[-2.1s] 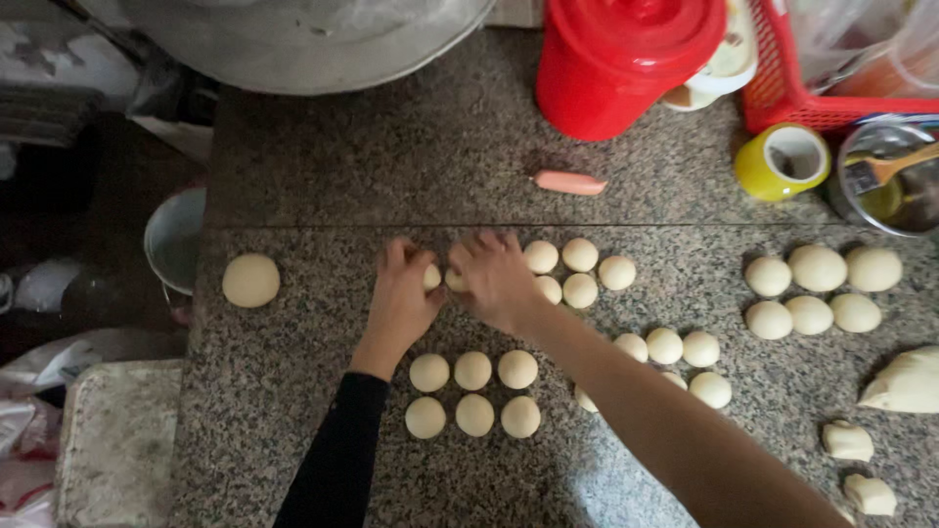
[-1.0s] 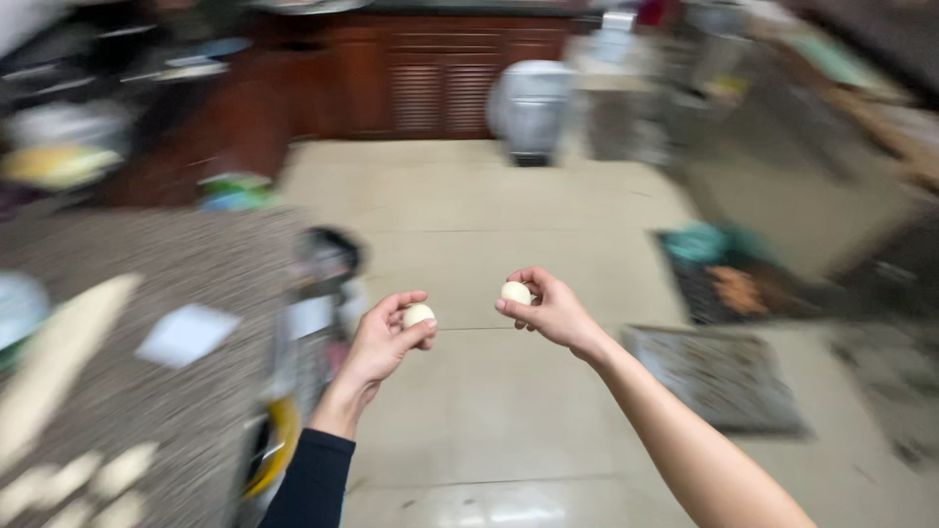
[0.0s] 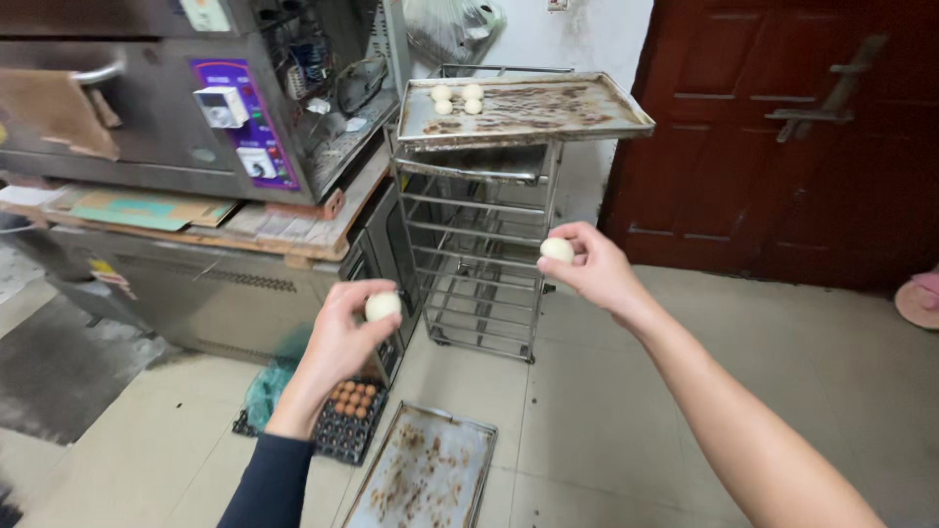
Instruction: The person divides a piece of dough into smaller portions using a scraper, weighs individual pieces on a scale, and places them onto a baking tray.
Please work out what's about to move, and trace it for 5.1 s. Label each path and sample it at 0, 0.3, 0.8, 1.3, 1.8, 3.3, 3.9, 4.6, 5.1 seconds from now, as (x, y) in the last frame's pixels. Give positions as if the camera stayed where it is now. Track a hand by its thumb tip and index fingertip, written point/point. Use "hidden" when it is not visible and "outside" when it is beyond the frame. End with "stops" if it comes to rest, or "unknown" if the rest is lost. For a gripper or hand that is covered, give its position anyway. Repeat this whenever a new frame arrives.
round dough ball: (383, 307) (465, 152) (493, 46) hidden hidden hidden hidden hidden hidden
round dough ball: (556, 251) (558, 154) (512, 87) (493, 112) stops
left hand: (394, 318)/(390, 285) (453, 216)/(442, 182) (478, 112)/(464, 95) (453, 150)/(436, 129) (224, 495)/(188, 506) unknown
right hand: (541, 264)/(550, 239) (549, 167)/(559, 144) (507, 113)/(508, 96) (443, 135)/(440, 128) (217, 343)/(209, 362) unknown

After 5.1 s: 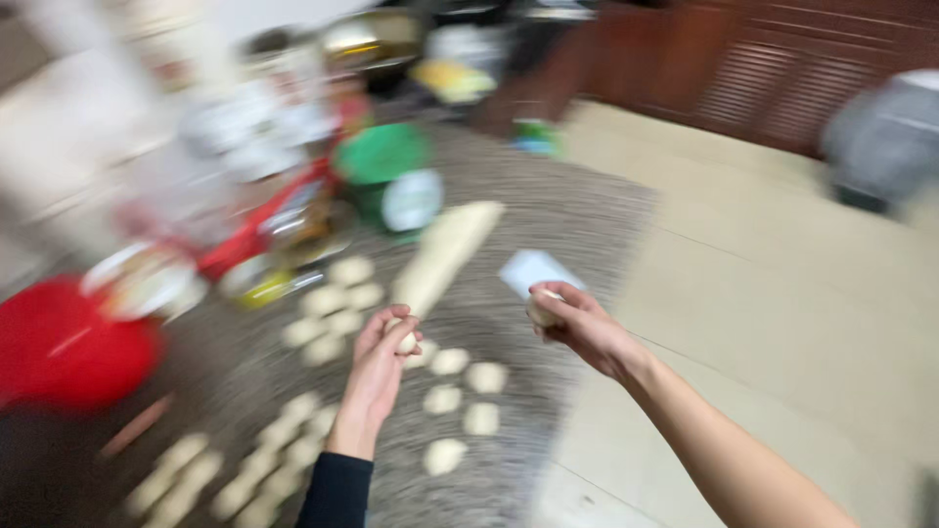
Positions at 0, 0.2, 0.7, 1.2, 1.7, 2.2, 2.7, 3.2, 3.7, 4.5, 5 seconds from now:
round dough ball: (402, 337) (592, 338) outside outside hidden hidden hidden hidden hidden hidden hidden
round dough ball: (544, 308) (786, 354) outside hidden hidden hidden hidden hidden hidden hidden hidden
white plastic dough scraper: (538, 273) (538, 273) (538, 273) (538, 273) (538, 273) (538, 273) (538, 273) (538, 273) (538, 273) (538, 273) (499, 261)
left hand: (410, 324)/(408, 313) (610, 334)/(604, 320) outside outside unknown
right hand: (540, 295)/(531, 295) (749, 360)/(748, 328) outside unknown

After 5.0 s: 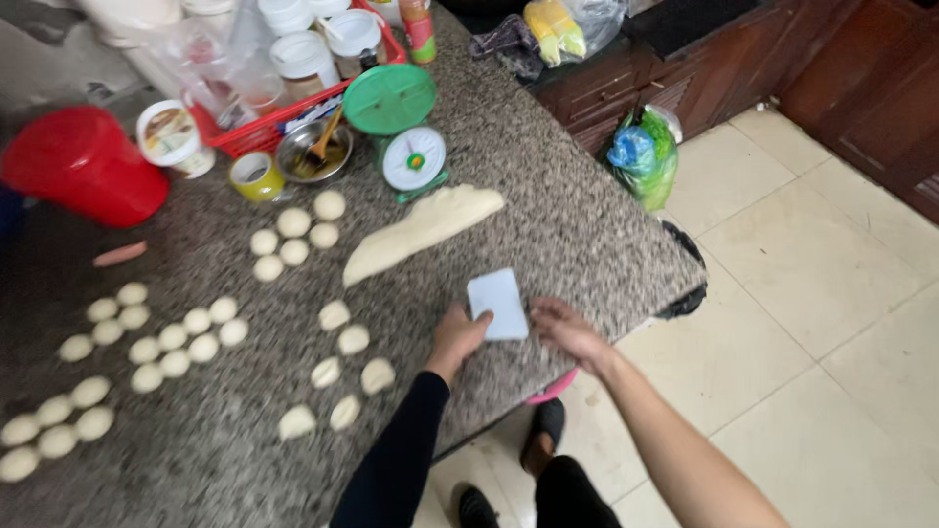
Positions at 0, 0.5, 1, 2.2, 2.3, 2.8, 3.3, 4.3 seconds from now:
white plastic dough scraper: (497, 305) (479, 195) (500, 181) (494, 166) (466, 192) (465, 215) (451, 192) (422, 231)
long narrow dough strip: hidden hidden hidden (471, 209) (459, 218) (470, 225) (449, 230) (447, 226)
left hand: (490, 310)/(464, 309) (477, 201)/(475, 182) (490, 181)/(494, 164) (481, 166)/(490, 152) (455, 189)/(466, 178) (451, 220)/(458, 206) (446, 192)/(448, 181) (410, 231)/(414, 225)
right hand: (535, 314)/(533, 306) (513, 211)/(524, 195) (495, 203)/(511, 192) (490, 213)/(511, 186) (479, 222)/(497, 202) (461, 231)/(484, 213) (451, 237)/(466, 208) (419, 253)/(429, 223)

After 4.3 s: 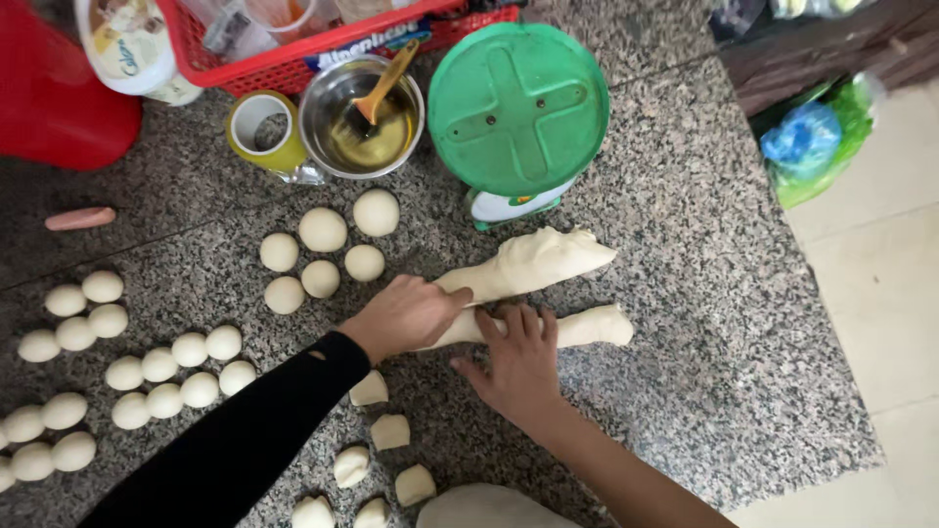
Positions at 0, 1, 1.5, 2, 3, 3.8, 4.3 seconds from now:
white plastic dough scraper: (467, 305) (395, 352) (449, 418) (435, 444) (481, 500) (520, 522) outside
long narrow dough strip: (506, 327) (481, 353) (505, 332) (572, 379) (604, 372) (599, 224) (599, 224)
small cut dough piece: hidden hidden hidden hidden (471, 431) outside outside
left hand: (449, 314)/(457, 302) (414, 349)/(403, 319) (477, 407)/(458, 377) (442, 464)/(418, 450) outside/(462, 497) outside/(539, 492) outside
right hand: (457, 362)/(482, 312) (512, 401)/(502, 350) (545, 381)/(542, 338) (545, 442)/(527, 386) (492, 437)/(475, 388) outside/(715, 526) outside

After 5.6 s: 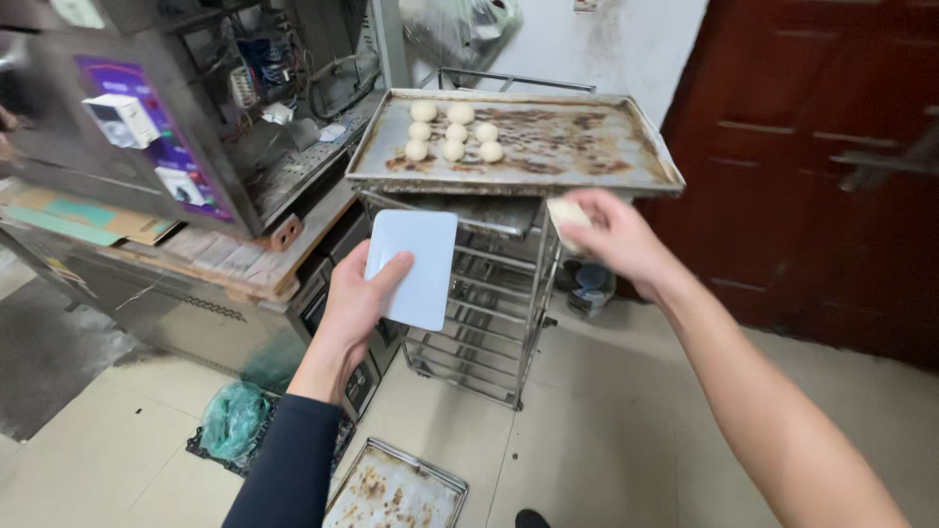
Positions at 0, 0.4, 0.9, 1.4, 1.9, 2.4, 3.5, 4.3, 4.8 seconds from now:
white plastic dough scraper: (412, 268) (362, 311) (247, 423) outside hidden hidden hidden hidden hidden
small cut dough piece: (569, 220) (478, 208) (458, 224) hidden hidden hidden hidden hidden hidden
left hand: (407, 256)/(409, 247) (358, 299)/(353, 303) (237, 420)/(228, 418) outside unknown
right hand: (566, 228)/(564, 204) (478, 226)/(477, 205) (278, 316)/(273, 280) outside unknown

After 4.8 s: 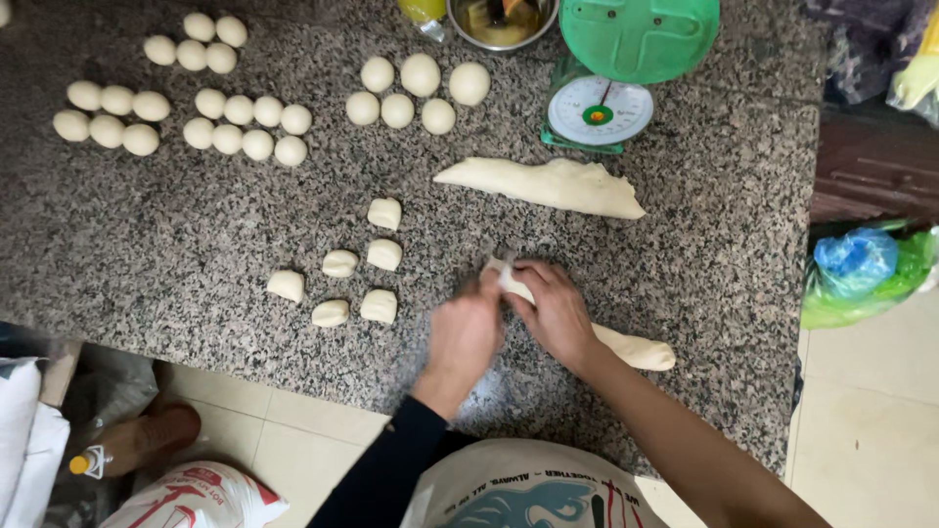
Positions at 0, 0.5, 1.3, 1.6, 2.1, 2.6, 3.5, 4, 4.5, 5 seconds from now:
white plastic dough scraper: (499, 273) (529, 251) (472, 252) (499, 236) (503, 238) (497, 274) (444, 294) (449, 298) (493, 274) (550, 301)
long narrow dough strip: (587, 331) (598, 336) (590, 338) (590, 338) (590, 338) (590, 338) (590, 338) (590, 338) (570, 327) (628, 350)
small cut dough piece: hidden (493, 262) (637, 89) (665, 53) (657, 45) (577, 165) (493, 260) (348, 199) (337, 217) (337, 217)
left hand: (478, 301)/(484, 280) (514, 274)/(518, 249) (465, 269)/(454, 240) (495, 256)/(488, 226) (498, 254)/(492, 222) (467, 284)/(486, 271) (420, 310)/(429, 304) (424, 319)/(438, 298) (488, 301)/(481, 285) (533, 332)/(535, 305)
right hand: (517, 297)/(517, 279) (513, 307)/(520, 278) (620, 112)/(653, 51) (655, 77)/outside (658, 64)/outside (568, 178)/(569, 144) (474, 267)/(479, 252) (295, 197)/(298, 155) (521, 318)/(533, 274) (554, 317)/(550, 295)

